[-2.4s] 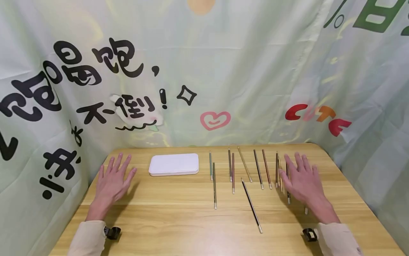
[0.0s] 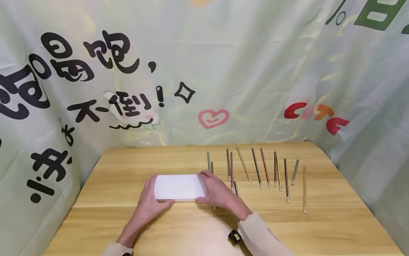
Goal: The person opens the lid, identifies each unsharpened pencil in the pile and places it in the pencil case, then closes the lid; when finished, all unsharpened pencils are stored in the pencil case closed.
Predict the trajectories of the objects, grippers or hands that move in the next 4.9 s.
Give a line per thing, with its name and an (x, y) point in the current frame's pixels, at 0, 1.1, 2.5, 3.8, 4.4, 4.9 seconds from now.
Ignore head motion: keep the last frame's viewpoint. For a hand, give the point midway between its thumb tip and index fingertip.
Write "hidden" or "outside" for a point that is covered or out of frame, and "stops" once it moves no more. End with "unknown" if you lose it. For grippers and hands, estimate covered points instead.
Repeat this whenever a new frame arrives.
dark green pencil: (212, 168) (212, 168) (212, 168) (212, 168) (212, 168) (213, 185)
right hand: (199, 188) (200, 190) (212, 161) (240, 183) (221, 191) (216, 187)

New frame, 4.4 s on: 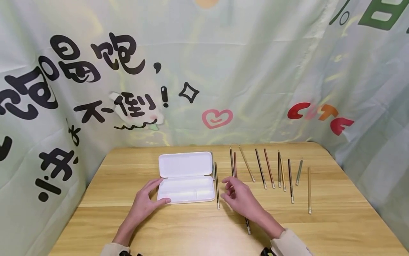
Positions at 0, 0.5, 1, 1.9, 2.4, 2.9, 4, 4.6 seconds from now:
dark green pencil: (217, 185) (215, 185) (222, 183) (214, 171) (195, 172) (184, 183) (185, 188) (185, 188)
right hand: (225, 190) (219, 186) (227, 188) (225, 183) (209, 178) (198, 183) (206, 180) (234, 163)

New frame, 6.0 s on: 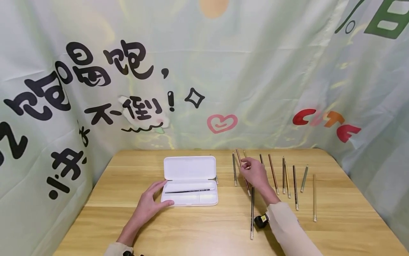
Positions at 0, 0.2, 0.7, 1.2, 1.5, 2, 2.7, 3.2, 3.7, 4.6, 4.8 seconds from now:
magenta pencil: (243, 171) (243, 166) (235, 161) (219, 165) (203, 169) (189, 174) (186, 186) (187, 188) stops
right hand: (245, 165) (246, 162) (237, 162) (223, 167) (208, 171) (191, 176) (190, 186) (194, 186) (216, 181) (292, 168) (304, 171)

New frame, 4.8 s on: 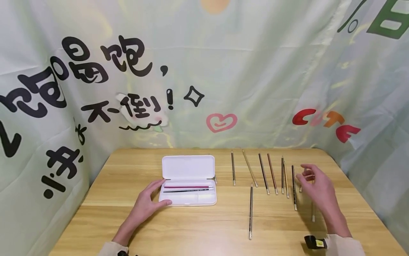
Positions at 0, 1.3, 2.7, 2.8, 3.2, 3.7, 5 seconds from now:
yellow pencil: (313, 210) (309, 190) (216, 178) (209, 178) (189, 181) (185, 189) (188, 190)
right hand: (303, 171) (302, 175) (220, 180) (215, 181) (198, 183) (194, 185) (212, 181)

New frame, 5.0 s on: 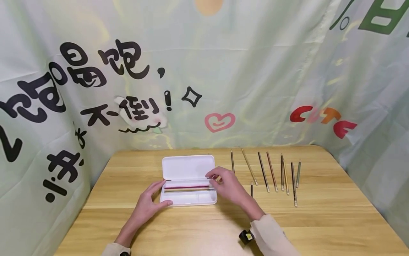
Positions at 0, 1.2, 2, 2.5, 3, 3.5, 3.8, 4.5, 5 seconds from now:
dark striped pencil: (294, 184) (294, 184) (292, 182) (286, 173) (246, 174) (216, 178) (200, 176) (187, 188) (189, 187)
short green pencil: (298, 174) hidden (313, 175) (308, 179) stops
right hand: (211, 180) (287, 168) (297, 182) (291, 176) (257, 179) (226, 182) (211, 180) (198, 186) (208, 186)

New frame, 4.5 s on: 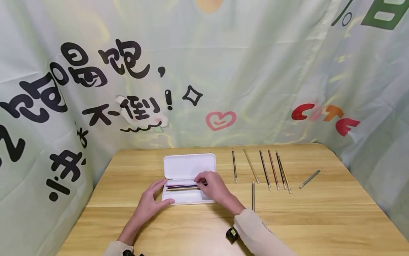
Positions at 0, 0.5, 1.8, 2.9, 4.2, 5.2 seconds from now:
red striped pencil: (273, 170) (273, 170) (273, 170) (263, 166) (217, 162) (187, 184)
right hand: (200, 184) (210, 185) (265, 160) (277, 171) (236, 171) (200, 187)

